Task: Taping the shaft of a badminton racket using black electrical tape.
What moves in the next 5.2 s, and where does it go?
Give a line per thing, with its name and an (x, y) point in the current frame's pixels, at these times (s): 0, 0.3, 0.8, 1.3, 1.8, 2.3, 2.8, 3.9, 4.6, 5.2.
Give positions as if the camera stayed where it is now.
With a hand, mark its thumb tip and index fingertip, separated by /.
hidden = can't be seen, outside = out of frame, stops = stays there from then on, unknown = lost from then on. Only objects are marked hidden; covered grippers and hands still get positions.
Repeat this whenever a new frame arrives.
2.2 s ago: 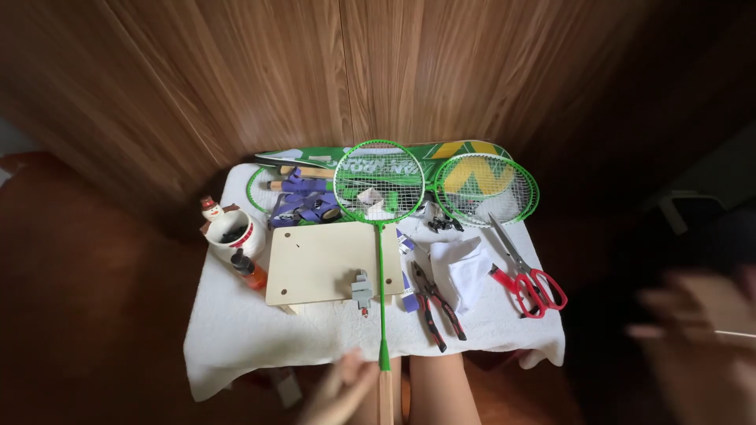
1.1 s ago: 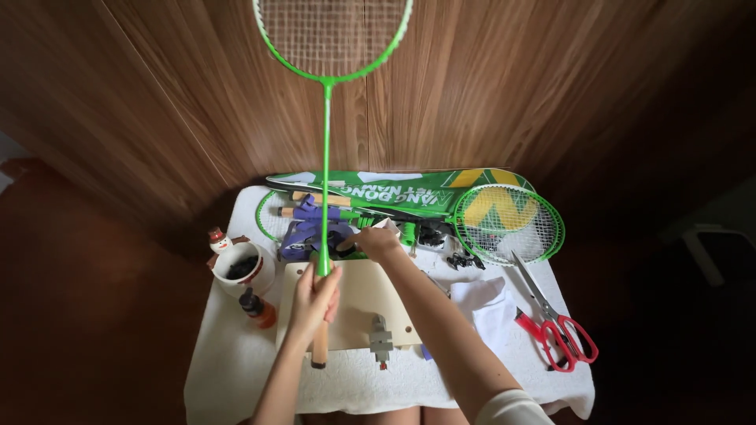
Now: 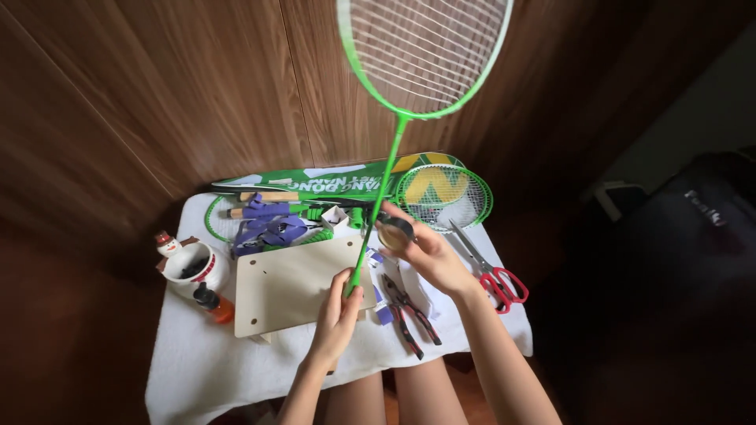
green and white badminton racket with wooden handle: (398, 137) (410, 166) (374, 202) (335, 192) (352, 209) (329, 215) (342, 224) (344, 205) (345, 194) (361, 199)
roll of black electrical tape: (395, 233) (381, 213) (367, 248) (426, 232) (404, 246) (389, 250) (409, 260) (402, 259) (404, 231) (413, 242)
left hand: (358, 291)/(358, 272) (371, 307)/(367, 289) (353, 215)/(371, 210) (336, 207)/(354, 219) (388, 242)/(376, 242) (383, 248)/(355, 246) (386, 262)/(363, 261) (388, 245)/(361, 248) (379, 220)/(359, 230) (404, 243)/(369, 236)
right hand: (406, 246)/(392, 229) (394, 226)/(380, 216) (381, 257)/(364, 241) (431, 252)/(420, 250) (425, 257)/(415, 260) (405, 271)/(402, 245) (414, 269)/(393, 270) (422, 265)/(386, 264) (417, 238)/(399, 218) (429, 232)/(395, 240)

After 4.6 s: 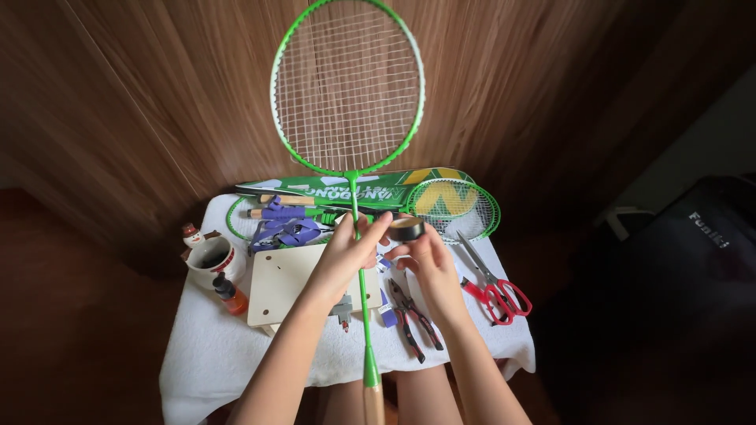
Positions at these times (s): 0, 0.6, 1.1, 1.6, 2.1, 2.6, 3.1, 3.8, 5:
green and white badminton racket with wooden handle: (354, 198) (370, 201) (381, 208) (379, 214) (370, 211) (364, 206) (362, 214) (341, 241) (334, 234)
roll of black electrical tape: (405, 229) (413, 239) (411, 242) (407, 256) (412, 256) (410, 251) (444, 258) (387, 289) (391, 263)
left hand: (384, 219)/(365, 229) (404, 240)/(374, 233) (403, 235)/(389, 245) (395, 245)/(391, 254) (393, 239)/(388, 251) (394, 241)/(373, 251) (389, 245)/(372, 252) (350, 248)/(351, 242) (371, 245)/(382, 219)
right hand: (418, 238)/(402, 221) (430, 235)/(398, 241) (391, 263)/(415, 218) (394, 277)/(411, 231) (400, 276)/(416, 231) (406, 272)/(418, 230) (447, 259)/(428, 250) (396, 294)/(384, 284) (423, 264)/(382, 259)

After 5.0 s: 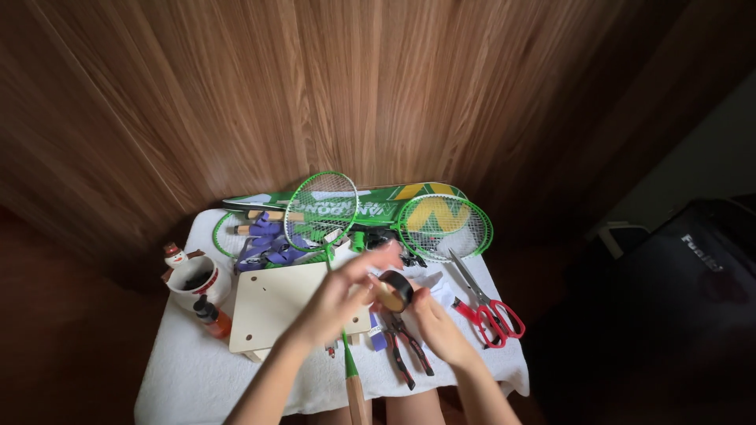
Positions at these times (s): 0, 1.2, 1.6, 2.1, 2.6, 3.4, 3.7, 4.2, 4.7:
roll of black electrical tape: (393, 290) (407, 294) (417, 311) (407, 304) (423, 309) (409, 308) (407, 312) (416, 314) (414, 329)
left hand: (374, 272)/(384, 245) (387, 296)/(388, 296) (440, 340)/(411, 276) (405, 329)/(388, 260) (441, 368)/(397, 274) (424, 336)/(395, 281) (421, 341)/(396, 288) (430, 338)/(401, 288) (439, 359)/(394, 309)
right hand: (426, 293)/(384, 285) (400, 314)/(405, 315) (401, 318)/(402, 303) (441, 315)/(427, 304) (425, 321)/(425, 323) (439, 320)/(440, 297) (440, 322)/(434, 297) (446, 310)/(439, 292) (447, 336)/(453, 328)

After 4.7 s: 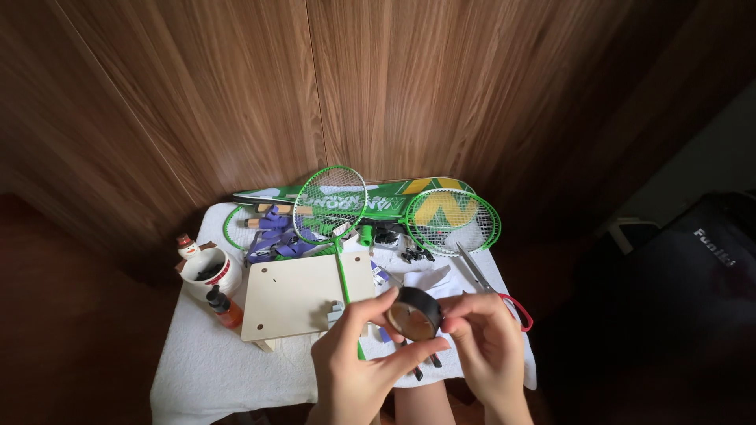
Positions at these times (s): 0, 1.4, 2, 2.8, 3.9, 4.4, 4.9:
roll of black electrical tape: (415, 314) (422, 334) (418, 323) (422, 322) (416, 320) (419, 318) (409, 307)
left hand: (439, 342)/(394, 293) (454, 359)/(405, 314) (439, 343)/(397, 307) (443, 350)/(408, 304) (436, 349)/(404, 300) (436, 345)/(405, 297) (429, 329)/(394, 293)
right hand: (447, 321)/(453, 313) (451, 320)/(460, 322) (446, 322)/(452, 322) (444, 324)/(456, 324) (442, 318)/(452, 314) (443, 317)/(451, 316) (438, 306)/(434, 295)

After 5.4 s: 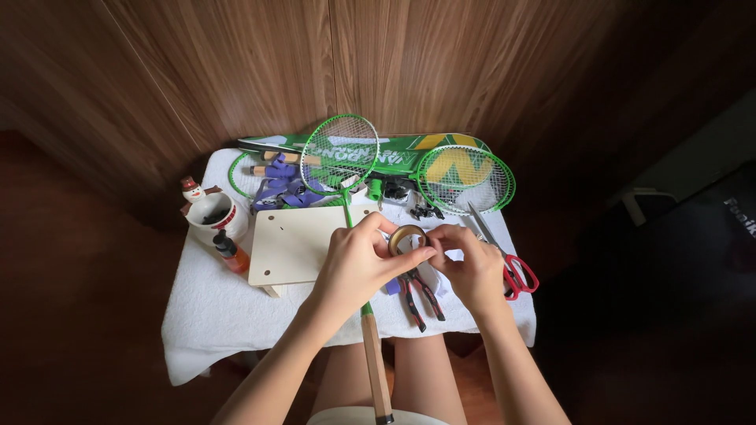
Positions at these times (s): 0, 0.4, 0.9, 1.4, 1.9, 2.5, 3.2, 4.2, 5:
roll of black electrical tape: (409, 243) (402, 240) (394, 225) (391, 215) (379, 222) (370, 222) (377, 212) (424, 211) (387, 214)
left hand: (427, 253)/(394, 243) (419, 252)/(390, 239) (407, 229)/(382, 227) (390, 221)/(371, 197) (386, 230)/(376, 217) (380, 224)/(370, 216) (382, 194)/(370, 196) (359, 202)/(347, 213) (359, 212)/(365, 211)
right hand: (428, 242)/(441, 232) (427, 244)/(432, 229) (413, 224)/(414, 215) (395, 215)/(394, 210) (384, 227)/(390, 215) (378, 222)/(382, 214) (375, 202)/(373, 210) (426, 197)/(420, 202) (386, 207)/(383, 214)

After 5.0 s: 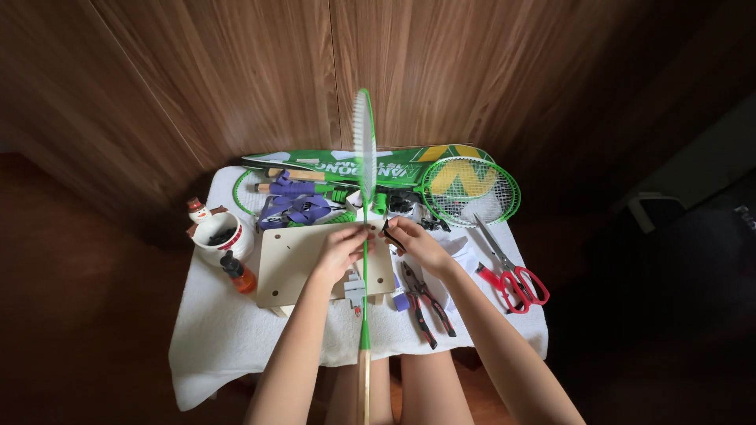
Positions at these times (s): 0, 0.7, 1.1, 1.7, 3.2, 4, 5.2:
green and white badminton racket with wooden handle: (365, 221) (373, 225) (373, 225) (381, 226) stops
roll of black electrical tape: (392, 234) (397, 231) (391, 228) (400, 230) (404, 231) stops
left hand: (364, 232)/(370, 230) (373, 246)/(373, 240) (373, 247)/(372, 239) (375, 238)/(379, 227) (378, 229)/(380, 221) (378, 229)/(380, 220) (390, 240)/(382, 223)

